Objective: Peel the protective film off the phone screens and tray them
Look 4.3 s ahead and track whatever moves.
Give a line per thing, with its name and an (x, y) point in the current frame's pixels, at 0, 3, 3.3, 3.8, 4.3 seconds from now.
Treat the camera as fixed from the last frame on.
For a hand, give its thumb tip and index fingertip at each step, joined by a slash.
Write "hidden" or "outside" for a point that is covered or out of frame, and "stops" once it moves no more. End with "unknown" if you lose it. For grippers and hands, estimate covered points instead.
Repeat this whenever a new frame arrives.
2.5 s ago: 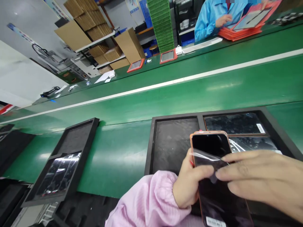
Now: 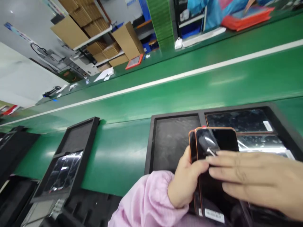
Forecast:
orange-edged phone: (220, 177) (175, 125) stops
orange-edged phone: hidden (196, 162) (193, 161) (184, 150) (190, 163)
orange-edged phone: hidden hidden hidden (166, 133) (159, 143)
left hand: (210, 162)/(206, 148) (198, 149)/(196, 135) (190, 138)/(195, 132) (178, 135)/(179, 127) (134, 135)/(135, 124)

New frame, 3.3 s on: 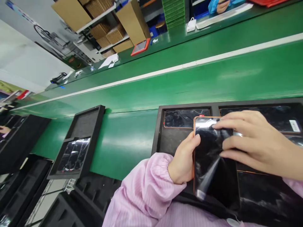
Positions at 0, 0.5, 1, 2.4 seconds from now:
orange-edged phone: (215, 161) (203, 147) (206, 160) (174, 137)
orange-edged phone: hidden (178, 125) (169, 136) (211, 158)
left hand: (206, 133)/(210, 127) (193, 129)/(192, 120) (143, 126)/(143, 113) (205, 139)/(205, 141)
right hand: (221, 149)/(224, 149) (206, 143)/(217, 141) (204, 135)/(194, 129) (233, 175)/(208, 178)

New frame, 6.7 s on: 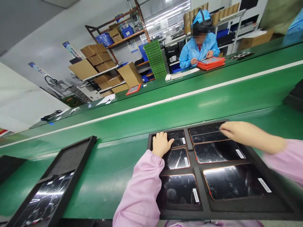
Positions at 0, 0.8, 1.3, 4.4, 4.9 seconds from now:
orange-edged phone: (219, 151) (219, 151) (215, 155) (220, 160) (220, 160)
black foam tray: (201, 169) (201, 169) (201, 169) (196, 165) (189, 157)
left hand: (170, 138)/(167, 136) (168, 147)/(168, 143) (166, 159)/(167, 160) (153, 146)/(155, 137) (152, 147)/(153, 138)
right hand: (212, 132)/(213, 130) (210, 136)/(205, 138) (220, 153)/(219, 155) unknown

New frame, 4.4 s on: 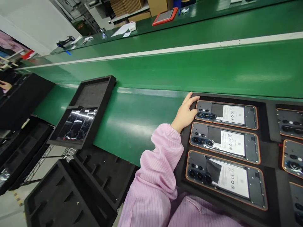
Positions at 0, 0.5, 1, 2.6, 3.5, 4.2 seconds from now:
orange-edged phone: (226, 114) (226, 114) (226, 114) (226, 114) (234, 112) (226, 120)
black foam tray: (267, 161) (265, 142) (269, 151) (277, 162) stops
left hand: (193, 111)/(201, 99) (193, 112)/(199, 101) (194, 110)/(197, 101) (197, 109)/(200, 101) (257, 130)/(265, 117) (242, 116)/(224, 110)

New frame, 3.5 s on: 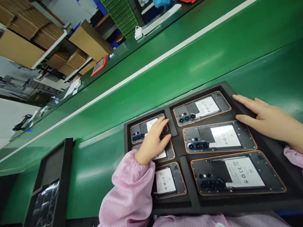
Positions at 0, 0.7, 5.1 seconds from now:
orange-edged phone: (147, 129) (152, 134) hidden
left hand: (167, 133)/(169, 120) (157, 127)/(151, 124) (178, 183)/(171, 146)
right hand: (232, 113)/(225, 96) outside (234, 184)/(218, 143)

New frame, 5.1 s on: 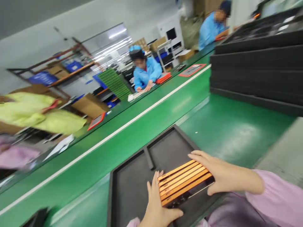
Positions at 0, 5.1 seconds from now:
stack of orange-edged phones: (186, 183) (178, 182)
left hand: (176, 213)/(162, 173) (153, 163)/(168, 156)
right hand: (207, 184)/(186, 154) (180, 191)/(173, 160)

